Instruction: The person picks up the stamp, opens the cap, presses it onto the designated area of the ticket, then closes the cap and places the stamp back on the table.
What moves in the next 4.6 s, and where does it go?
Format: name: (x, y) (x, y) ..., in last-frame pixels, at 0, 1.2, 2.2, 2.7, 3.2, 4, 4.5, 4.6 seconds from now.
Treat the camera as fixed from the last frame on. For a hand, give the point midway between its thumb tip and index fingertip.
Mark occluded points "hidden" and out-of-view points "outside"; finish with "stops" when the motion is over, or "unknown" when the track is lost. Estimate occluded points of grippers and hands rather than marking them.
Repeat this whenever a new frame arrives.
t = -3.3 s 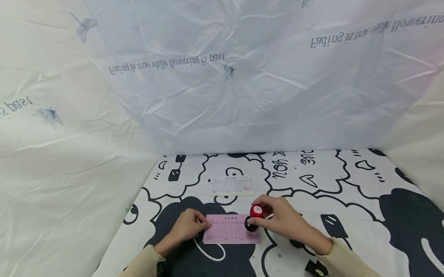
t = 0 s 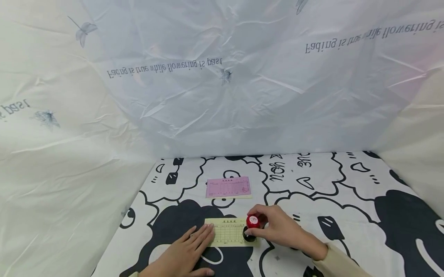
yellow ticket: (230, 232) (230, 232) (230, 232) (230, 232) (230, 232) (232, 228) (233, 205) (234, 197)
left hand: (215, 255) (209, 268) (208, 268) (209, 268) (210, 267) (211, 236) (211, 210) (211, 200)
right hand: (247, 229) (246, 233) (246, 238) (247, 240) (247, 239) (248, 236) (248, 232) (248, 233)

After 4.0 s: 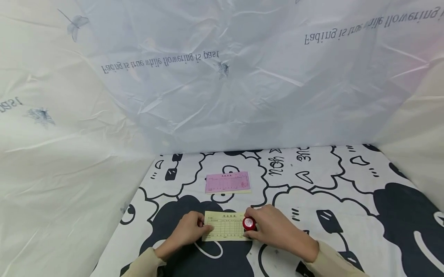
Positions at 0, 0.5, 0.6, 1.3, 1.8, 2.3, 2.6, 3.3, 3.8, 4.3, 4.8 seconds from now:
red and black stamp: (248, 225) (249, 222) (250, 223) (254, 225) (258, 218) (272, 193) (282, 184) (288, 176) (291, 176) (288, 180) (279, 186)
black stamp cap: hidden hidden hidden hidden hidden (293, 235) (293, 235) (293, 235) (295, 241) (269, 210) (253, 197)
yellow ticket: (229, 226) (230, 202) (231, 195) (225, 180) stops
left hand: (210, 232) (210, 206) (210, 196) (206, 183) (206, 178) (228, 196) (254, 223) (303, 249) (301, 247) (275, 215) (255, 197)
right hand: (247, 232) (246, 228) (247, 229) (250, 232) (255, 223) (270, 195) (280, 184) (289, 175) (292, 176) (290, 179) (284, 186)

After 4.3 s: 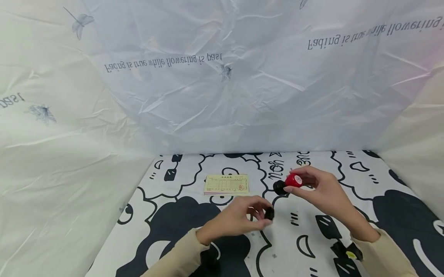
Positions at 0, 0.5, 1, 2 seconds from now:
red and black stamp: (289, 183) (279, 190) (272, 198) (272, 202)
black stamp cap: (269, 213) (253, 199) stops
left hand: (274, 219) (255, 200) stops
right hand: (290, 183) (284, 190) (275, 200) (276, 206)

